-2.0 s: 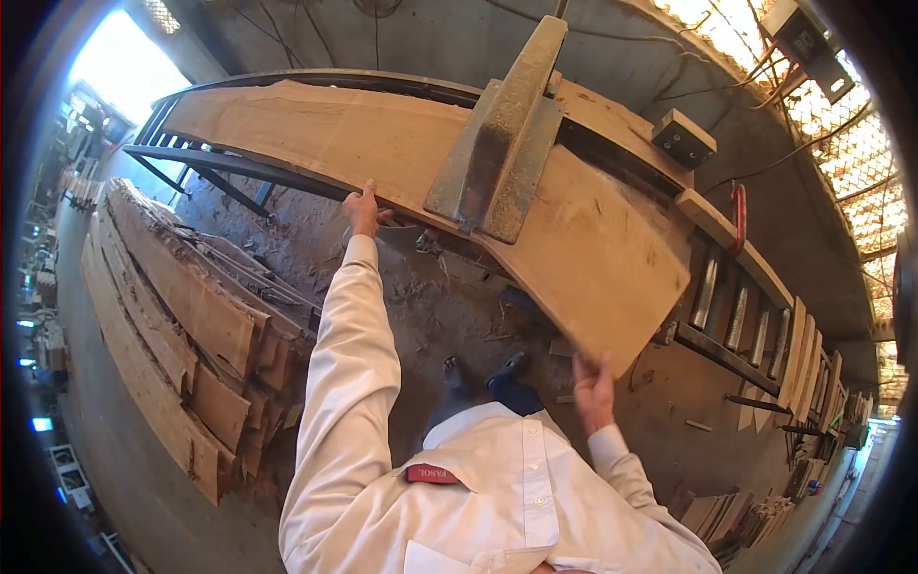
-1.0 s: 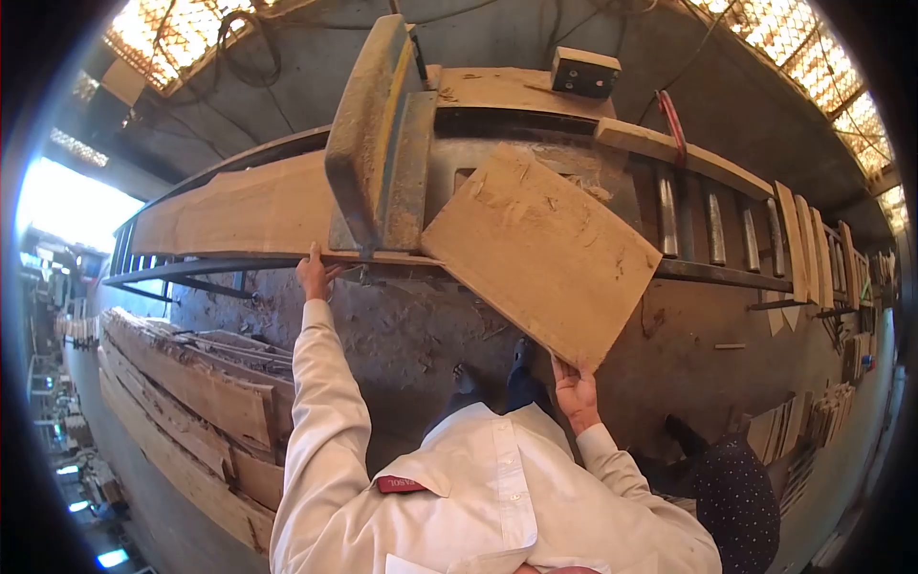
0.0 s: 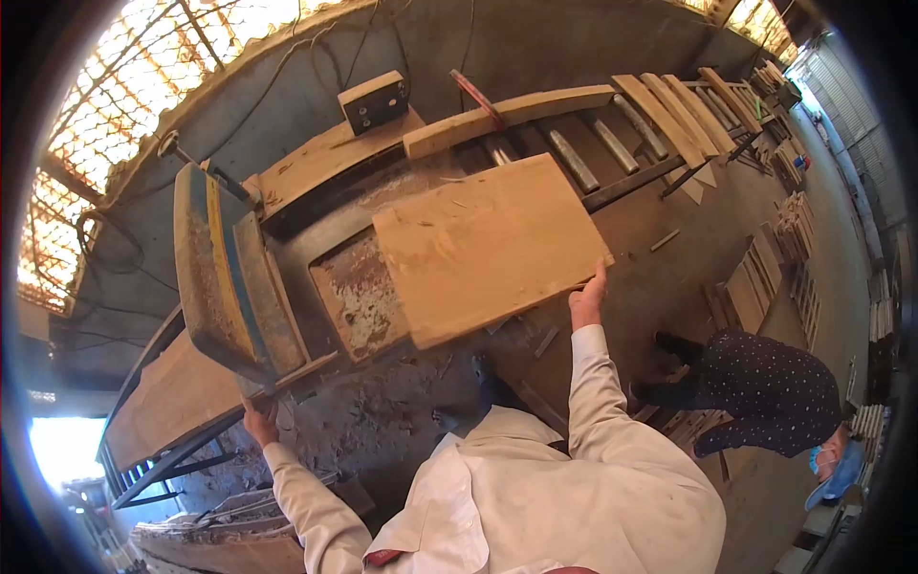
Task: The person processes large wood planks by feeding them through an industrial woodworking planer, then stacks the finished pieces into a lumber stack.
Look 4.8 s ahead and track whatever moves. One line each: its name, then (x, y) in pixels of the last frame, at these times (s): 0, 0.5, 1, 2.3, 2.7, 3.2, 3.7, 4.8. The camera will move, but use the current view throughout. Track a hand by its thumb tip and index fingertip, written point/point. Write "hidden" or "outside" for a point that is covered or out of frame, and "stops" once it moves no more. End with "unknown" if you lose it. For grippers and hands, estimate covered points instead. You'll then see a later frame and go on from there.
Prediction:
long live-edge wood plank: (172, 395) (165, 402) (175, 401) (288, 294) (206, 357) (213, 364) (210, 362) (219, 354)
short cut wood board: (491, 250) (568, 177) (564, 169) (564, 169) (564, 169) hidden hidden hidden
left hand: (244, 399)/(253, 395) (265, 398)/(266, 390) (264, 392)/(270, 392) (405, 285)/(408, 287) (401, 286)/(409, 290) (416, 433)/(423, 437) (419, 488)/(426, 490) (407, 471)/(413, 473)
right hand: (602, 255)/(593, 248) (650, 194)/(644, 189) (628, 208)/(630, 211) (476, 239)/(493, 212) (445, 252)/(452, 230) (448, 247)/(447, 225) stops

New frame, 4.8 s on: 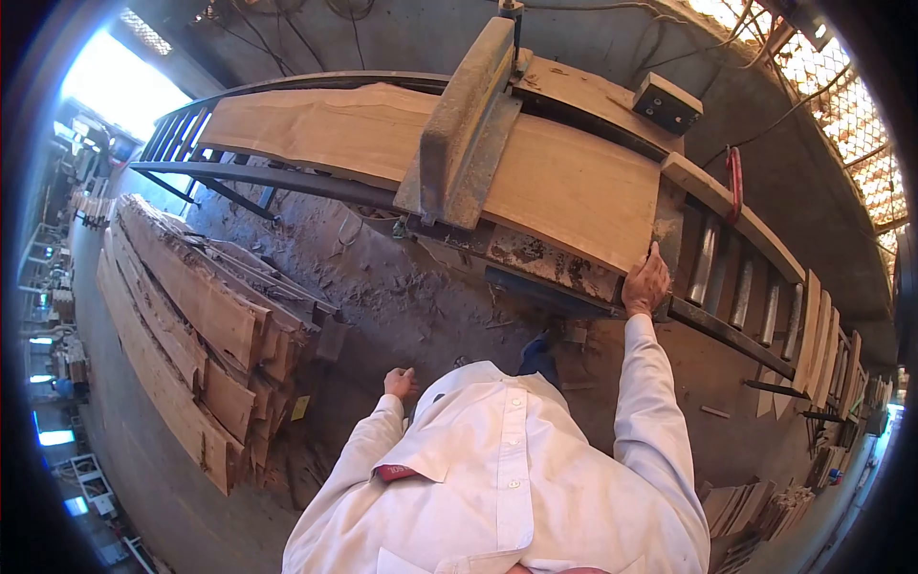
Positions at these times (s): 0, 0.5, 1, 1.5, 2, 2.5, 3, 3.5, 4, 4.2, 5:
long live-edge wood plank: (387, 135) (384, 135) (388, 130) (381, 133) (358, 128) (330, 119) (330, 119) (330, 119) (316, 119) (311, 121) (358, 141)
short cut wood board: hidden hidden hidden hidden hidden (605, 218) (711, 268) stops
left hand: (412, 368)/(413, 374) (405, 382)/(405, 387) (417, 369)/(417, 374) (419, 367)/(419, 374) (403, 345)/(405, 349) (417, 321)/(415, 325) (434, 329)/(431, 334) (346, 236)/(348, 238) (342, 153)/(340, 168) (346, 155)/(340, 169) (372, 207)/(373, 211)
right hand: (644, 258)/(656, 243) (643, 258)/(653, 247) (633, 257)/(653, 247) (622, 272)/(655, 247) (619, 274)/(650, 251) (635, 326)/(669, 305) (727, 361)/(748, 352) (693, 339)/(708, 334) (588, 305)/(596, 293) (565, 281)/(568, 271) (510, 271)/(507, 274)

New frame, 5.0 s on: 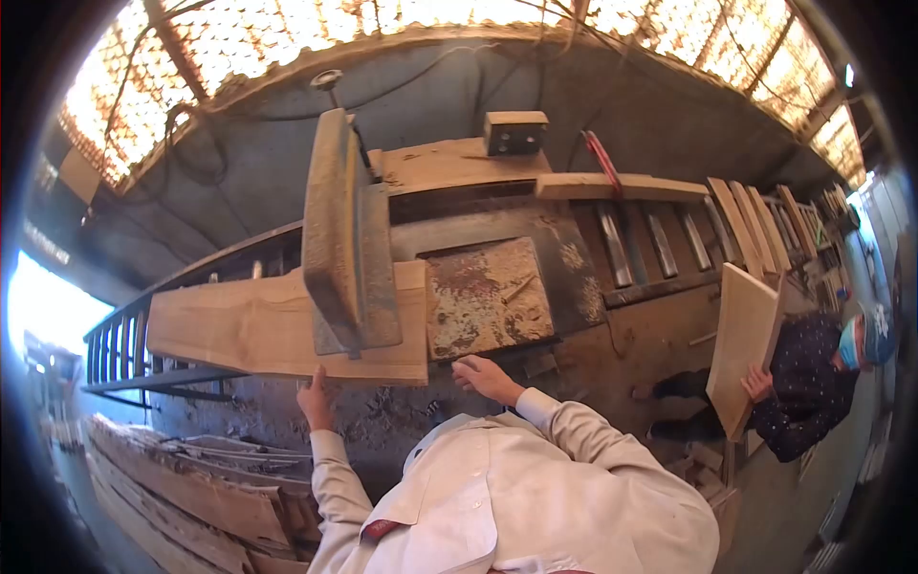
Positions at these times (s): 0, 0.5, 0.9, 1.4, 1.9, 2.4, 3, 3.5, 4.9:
long live-edge wood plank: (280, 324) (411, 272) (421, 265) (434, 259) (420, 269) (338, 290) (331, 295) (331, 296) (408, 271)
left hand: (319, 369)/(321, 370) (445, 316)/(441, 321) (463, 303)/(457, 308) (468, 300)/(462, 308) (470, 305)/(469, 315) (351, 407)/(357, 410) (270, 329)/(277, 335) (275, 326)/(280, 336) (289, 317)/(271, 314)
right hand: (459, 365)/(457, 367) (545, 296)/(545, 303) (563, 287)/(568, 278) (561, 289)/(567, 270) (558, 290)/(565, 271) (555, 289)/(561, 271) (553, 288)/(559, 270) (557, 285)/(561, 268) (577, 286)/(582, 270)

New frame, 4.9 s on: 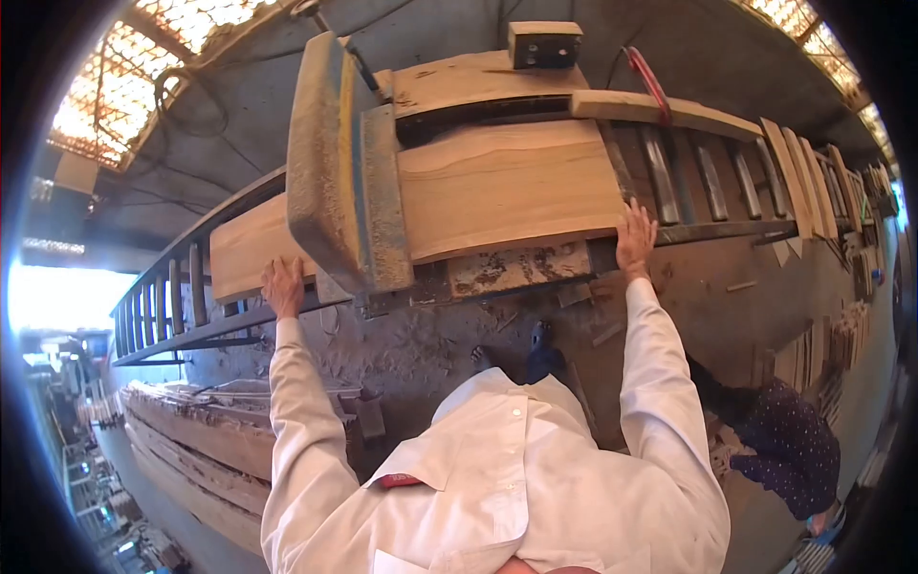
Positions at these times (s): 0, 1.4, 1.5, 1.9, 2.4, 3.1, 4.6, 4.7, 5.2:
long live-edge wood plank: (416, 204) (408, 206) (406, 210) (417, 209) (407, 211) (383, 216) (279, 245) stops
short wavy-edged wood board: hidden hidden hidden hidden hidden hidden (630, 213) (652, 208) (633, 214)
left hand: (295, 262)/(277, 261) (278, 267)/(256, 264) (274, 264)/(250, 265) unknown
right hand: (618, 220)/(625, 202) (618, 217)/(622, 198) (618, 218)/(622, 199) (619, 216)/(624, 198) (619, 217)/(624, 198) (617, 216)/(623, 200) (694, 263)/(703, 241) (712, 249)/(725, 229) (638, 270)/(644, 260)

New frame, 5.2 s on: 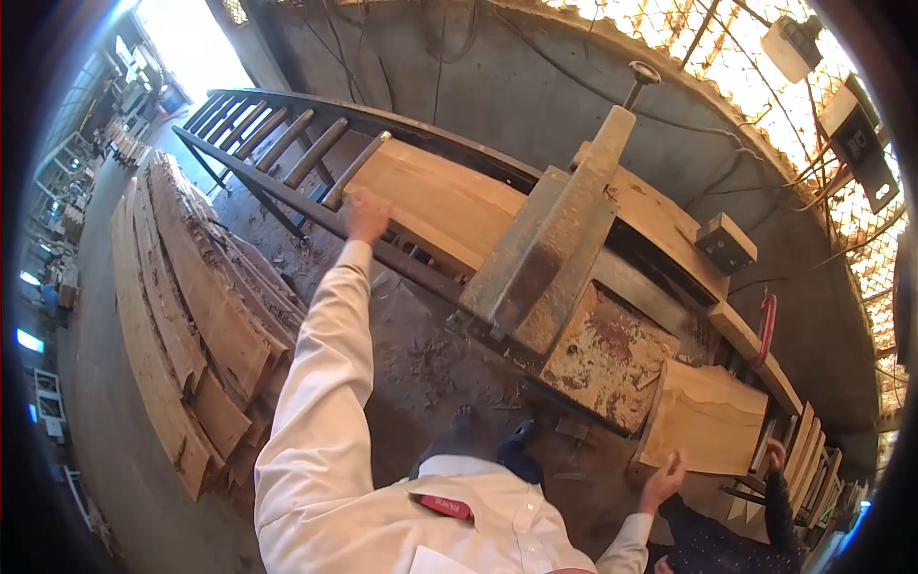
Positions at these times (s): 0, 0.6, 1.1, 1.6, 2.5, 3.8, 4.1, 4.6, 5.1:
long live-edge wood plank: (442, 204) (515, 249) (613, 355) (650, 360) (699, 370) (693, 366) (681, 357) (652, 340) (643, 341)
short wavy-edged wood board: (704, 419) (716, 458) (716, 458) hidden hidden hidden hidden hidden hidden
left hand: (392, 206)/(364, 190) (399, 244)/(379, 224) (423, 323)/(414, 298) (579, 387)/(569, 380) (604, 341)/(594, 347) (621, 352)/(613, 357) (619, 350)/(613, 361) (525, 437)/(516, 444) (429, 451)/(425, 457)
right hand: (672, 456)/(679, 451) (602, 323)/(621, 317) (660, 387)/(666, 384) (682, 411)/(700, 400) (681, 409)/(710, 392) (675, 407)/(705, 389) (674, 406)/(704, 389) (685, 401)/(705, 386) (688, 398)/(703, 385)

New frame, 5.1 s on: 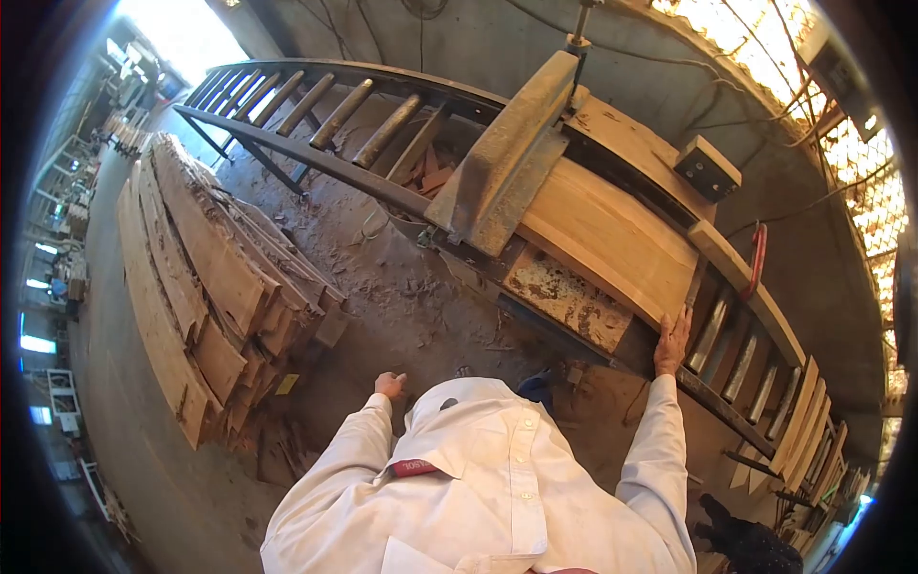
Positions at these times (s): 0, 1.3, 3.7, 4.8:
long live-edge wood plank: (602, 238) (617, 241) (681, 369) hidden
left hand: (405, 374)/(403, 381) (580, 262)/(576, 269) unknown

